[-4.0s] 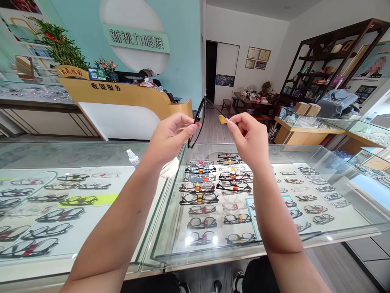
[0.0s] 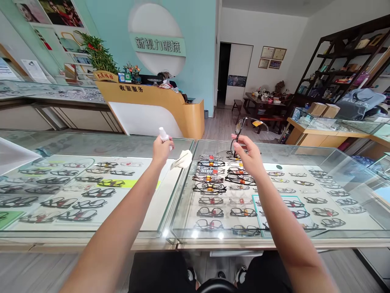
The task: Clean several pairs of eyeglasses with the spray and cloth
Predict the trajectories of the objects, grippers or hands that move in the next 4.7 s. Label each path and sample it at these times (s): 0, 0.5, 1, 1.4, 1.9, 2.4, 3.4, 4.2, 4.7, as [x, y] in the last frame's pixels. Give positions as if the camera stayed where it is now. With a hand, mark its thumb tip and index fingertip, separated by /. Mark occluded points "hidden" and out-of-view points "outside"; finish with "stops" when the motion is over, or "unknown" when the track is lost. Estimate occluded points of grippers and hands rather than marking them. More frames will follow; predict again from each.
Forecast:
black round eyeglasses with orange tag: [237, 137] [230, 119] [220, 127] [215, 130] [229, 118] [227, 119] [238, 136] [241, 139] [238, 141]
small white spray bottle: [165, 138] [194, 118] [199, 124] [200, 125] [211, 128] [214, 129] [147, 148] stops
left hand: [176, 140]/[170, 140] [181, 92]/[193, 134] [198, 107]/[200, 140] [197, 107]/[202, 138] [215, 120]/[209, 148] [217, 121]/[210, 149] [154, 153]/[151, 150] [171, 149]/[168, 144] [180, 155]/[175, 157]
right hand: [234, 143]/[231, 139] [228, 126]/[222, 126] [218, 132]/[212, 136] [215, 135]/[207, 139] [230, 121]/[223, 122] [229, 122]/[220, 123] [244, 138]/[234, 136] [245, 141]/[236, 140] [241, 143]/[234, 142]

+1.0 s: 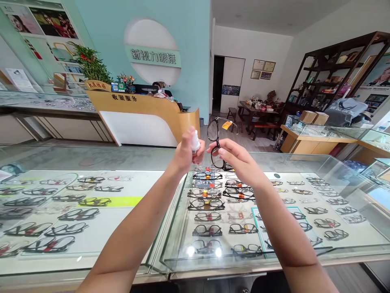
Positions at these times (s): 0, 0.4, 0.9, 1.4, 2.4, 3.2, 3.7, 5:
black round eyeglasses with orange tag: [218, 143] [212, 148] [228, 133] [225, 134] [237, 151] [240, 154] [237, 156] [224, 150]
small white spray bottle: [195, 143] [197, 144] [209, 150] [212, 152] [138, 163] stops
left hand: [194, 122]/[197, 156] [193, 122]/[198, 154] [213, 135]/[207, 165] [215, 136]/[207, 165] [147, 167]/[143, 164] [165, 163]/[162, 158] [174, 168]/[170, 170] unknown
right hand: [217, 149]/[209, 152] [213, 153]/[204, 157] [229, 137]/[221, 137] [227, 137]/[218, 138] [243, 154]/[232, 151] [245, 156]/[235, 154] [240, 158]/[232, 157] [227, 152]/[218, 154]

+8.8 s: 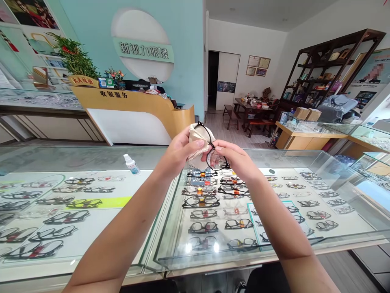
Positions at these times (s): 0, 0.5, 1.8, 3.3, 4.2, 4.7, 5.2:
black round eyeglasses with orange tag: [211, 146] [212, 146] [213, 146] [225, 131] [219, 134] stops
cream cleaning cloth: [200, 145] [201, 146] [201, 143] [209, 148] [212, 153] [211, 154] [209, 150]
left hand: [207, 140]/[204, 141] [209, 137]/[204, 142] [214, 141]/[206, 140] [204, 131]/[212, 140] [222, 147]/[219, 137] [216, 138]/[220, 141] [221, 140]/[219, 139]
right hand: [213, 148]/[207, 156] [213, 148]/[208, 157] [213, 149]/[208, 157] [224, 136]/[218, 137] [218, 136]/[211, 141] [214, 141]/[210, 140] [219, 138]/[207, 145]

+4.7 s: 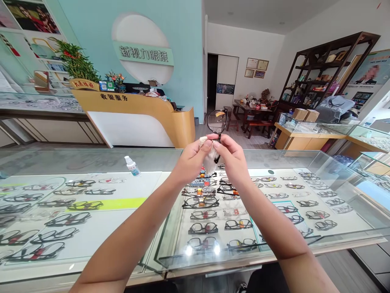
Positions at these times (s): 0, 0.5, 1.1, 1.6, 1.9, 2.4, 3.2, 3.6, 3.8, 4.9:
black round eyeglasses with orange tag: [218, 136] [217, 136] [215, 135] [215, 135] [214, 135] [216, 136] [221, 137] [223, 136] [223, 137] [233, 130]
cream cleaning cloth: [209, 155] [206, 150] [207, 152] [207, 153] [205, 152] [206, 153] [211, 152] [214, 156] [214, 153] [205, 143]
left hand: [213, 140]/[218, 143] [218, 141]/[217, 141] [211, 139]/[216, 141] [213, 141]/[215, 145] [216, 142]/[214, 143] [215, 141]/[216, 143] [225, 151]/[221, 143] [218, 148]/[224, 145] [226, 154]/[223, 142] [200, 129]/[212, 133]
right hand: [211, 142]/[208, 142] [216, 139]/[205, 146] [208, 144]/[203, 146] [213, 142]/[205, 150] [214, 144]/[203, 153] [216, 142]/[209, 159] [221, 138]/[208, 141] [226, 136]/[213, 140] [224, 136]/[212, 139] [232, 132]/[225, 135]

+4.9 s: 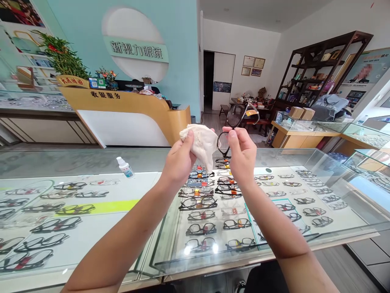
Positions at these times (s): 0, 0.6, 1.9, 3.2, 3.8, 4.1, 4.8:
black round eyeglasses with orange tag: [232, 129] [241, 128] [226, 132] [193, 119] [202, 123] [207, 121] [206, 124]
cream cleaning cloth: [202, 143] [214, 158] [174, 167] stops
left hand: [197, 128]/[210, 132] [219, 152]/[222, 153] [170, 146]/[170, 142] [187, 135]/[156, 104] [197, 144]/[166, 106] [191, 133]/[174, 113] [192, 133]/[175, 116]
right hand: [231, 131]/[223, 135] [240, 129]/[235, 134] [227, 133]/[221, 142] [227, 143]/[237, 113] [225, 138]/[235, 116] [227, 135]/[237, 120] [224, 136]/[233, 124]

